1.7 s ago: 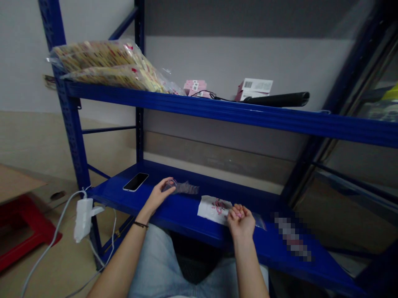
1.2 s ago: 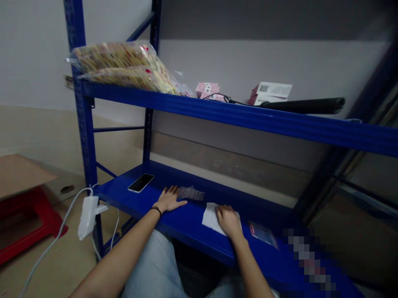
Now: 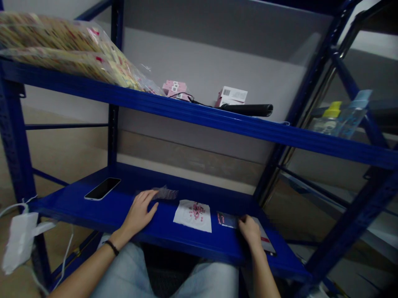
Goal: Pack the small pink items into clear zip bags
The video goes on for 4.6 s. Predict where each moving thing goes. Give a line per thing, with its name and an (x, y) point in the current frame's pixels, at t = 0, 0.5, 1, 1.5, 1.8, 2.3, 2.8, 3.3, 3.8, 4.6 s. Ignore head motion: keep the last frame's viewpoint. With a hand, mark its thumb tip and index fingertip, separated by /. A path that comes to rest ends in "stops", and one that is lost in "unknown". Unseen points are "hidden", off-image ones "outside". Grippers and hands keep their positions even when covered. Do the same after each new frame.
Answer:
clear zip bag: (230, 220) (186, 240) (183, 242) (178, 250) (176, 253) (172, 268) (175, 273) (173, 251) (192, 242) (140, 188)
left hand: (158, 202)/(160, 192) (185, 235)/(188, 239) (182, 247)/(181, 249) (171, 251)/(172, 259) (173, 251)/(174, 262) (170, 262)/(166, 277) outside/(189, 254) (184, 262)/(185, 238) (194, 250)/(196, 237) (147, 188)/(145, 180)
right hand: (241, 220)/(240, 220) (190, 235)/(192, 227) (179, 247)/(177, 253) (183, 253)/(183, 259) (181, 253)/(180, 252) (178, 272)/(172, 281) (179, 276)/(175, 272) (197, 230)/(197, 235) (200, 228)/(196, 228) (200, 196)/(201, 202)

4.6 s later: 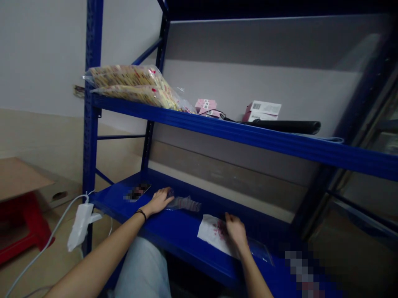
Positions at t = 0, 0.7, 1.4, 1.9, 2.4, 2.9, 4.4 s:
clear zip bag: (261, 251) (261, 251) (258, 248) (234, 266) (222, 257) (215, 256) (210, 286)
left hand: (174, 196)/(172, 188) (179, 210)/(175, 197) (218, 243)/(221, 248) (234, 256)/(235, 253) (221, 255)/(219, 256) (211, 253)/(213, 267) outside/(221, 271)
right hand: (226, 212)/(227, 220) (217, 219)/(217, 222) (273, 253)/(270, 253) (232, 254)/(227, 254) (219, 258)/(212, 255) (218, 255)/(217, 265) (216, 293)/(213, 290)

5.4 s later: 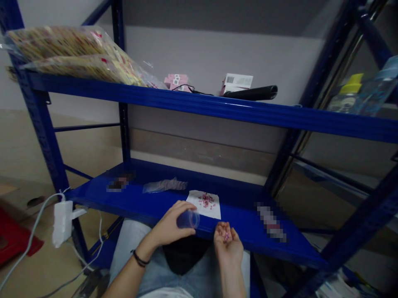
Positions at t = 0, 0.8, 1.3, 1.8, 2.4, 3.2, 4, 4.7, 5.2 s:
clear zip bag: (188, 219) (153, 175) (148, 174) (154, 180) (155, 183) (188, 200) (199, 200) (194, 202) (194, 201)
left hand: (194, 232)/(196, 211) (156, 178)/(157, 168) (152, 176)/(153, 168) (157, 186)/(160, 175) (160, 187)/(161, 177) (194, 201)/(194, 192) (205, 204)/(203, 193) (200, 201)/(199, 193) (200, 202)/(200, 193)
right hand: (231, 224)/(231, 225) (207, 195)/(201, 192) (206, 198)/(201, 196) (209, 191)/(207, 192) (217, 199)/(215, 199) (215, 204)/(211, 205) (216, 193)/(213, 196) (211, 206)/(209, 208) (211, 192)/(209, 194)

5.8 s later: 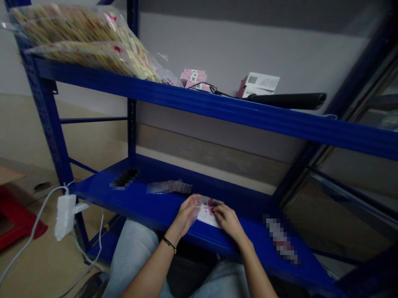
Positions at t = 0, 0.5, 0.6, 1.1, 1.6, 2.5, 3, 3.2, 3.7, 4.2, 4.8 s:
clear zip bag: (194, 206) (194, 206) (194, 205) (196, 206) (201, 206) (200, 206) (201, 211) (196, 231) (186, 260) (185, 268) (205, 260)
left hand: (197, 201)/(199, 196) (195, 199)/(197, 195) (195, 199)/(197, 195) (199, 202)/(200, 197) (207, 211)/(206, 200) (206, 208)/(206, 201) (203, 207)/(208, 203) (200, 214)/(206, 221) (188, 242)/(187, 251) (190, 250)/(189, 259) (182, 237)/(181, 244)
right hand: (217, 211)/(212, 213) (214, 214)/(210, 216) (213, 214)/(210, 216) (212, 214)/(210, 216) (217, 205)/(215, 207) (219, 209)/(217, 210) (212, 206)/(205, 204) (208, 221)/(206, 227) (197, 246)/(199, 253) (193, 253)/(195, 260) (215, 244)/(217, 253)

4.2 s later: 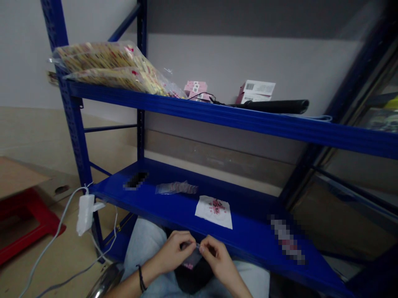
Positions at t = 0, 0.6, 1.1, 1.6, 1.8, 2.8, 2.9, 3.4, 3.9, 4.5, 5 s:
clear zip bag: hidden hidden (168, 185) (172, 188) (191, 216) (203, 208) (204, 208) (204, 206) (204, 208) (199, 204) (200, 204)
clear zip bag: (192, 257) (210, 249) (247, 218) (250, 217) stops
left hand: (197, 244)/(196, 253) (189, 231)/(188, 239) (172, 192)/(172, 182) (178, 198)/(179, 183) (196, 235)/(203, 209) (209, 215)/(209, 201) (210, 213)/(209, 200) (210, 211)/(209, 198) (210, 211)/(209, 200) (206, 206)/(207, 199) (207, 206)/(207, 199)
right hand: (199, 246)/(201, 253) (219, 238)/(221, 247) (250, 221)/(252, 226) (230, 238)/(228, 235) (209, 231)/(199, 221) (228, 208)/(225, 208) (227, 209)/(224, 209) (227, 204)/(224, 207) (216, 192)/(215, 200) (224, 204)/(220, 206) (223, 204)/(220, 206)

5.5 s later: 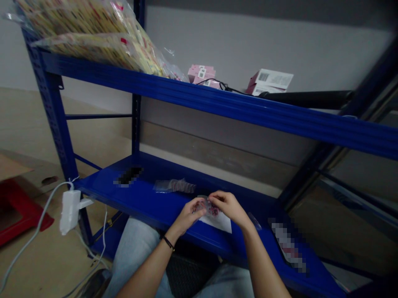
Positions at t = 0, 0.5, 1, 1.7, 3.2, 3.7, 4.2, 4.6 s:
clear zip bag: hidden hidden hidden hidden hidden (162, 185) (168, 182) (188, 196)
clear zip bag: (200, 208) (197, 207) (195, 208) (196, 231) (195, 292) (250, 226) stops
left hand: (207, 211)/(207, 201) (204, 207)/(206, 201) (196, 200)/(201, 198) (201, 216)/(206, 224) (197, 264)/(194, 274) (169, 191)/(168, 181) (173, 190)/(173, 179) (194, 205)/(195, 190)
right hand: (213, 197)/(210, 200) (226, 206)/(220, 204) (224, 210)/(220, 212) (208, 223)/(207, 228) (199, 268)/(203, 277) (262, 223)/(263, 227) (239, 251)/(239, 243) (225, 214)/(221, 213)

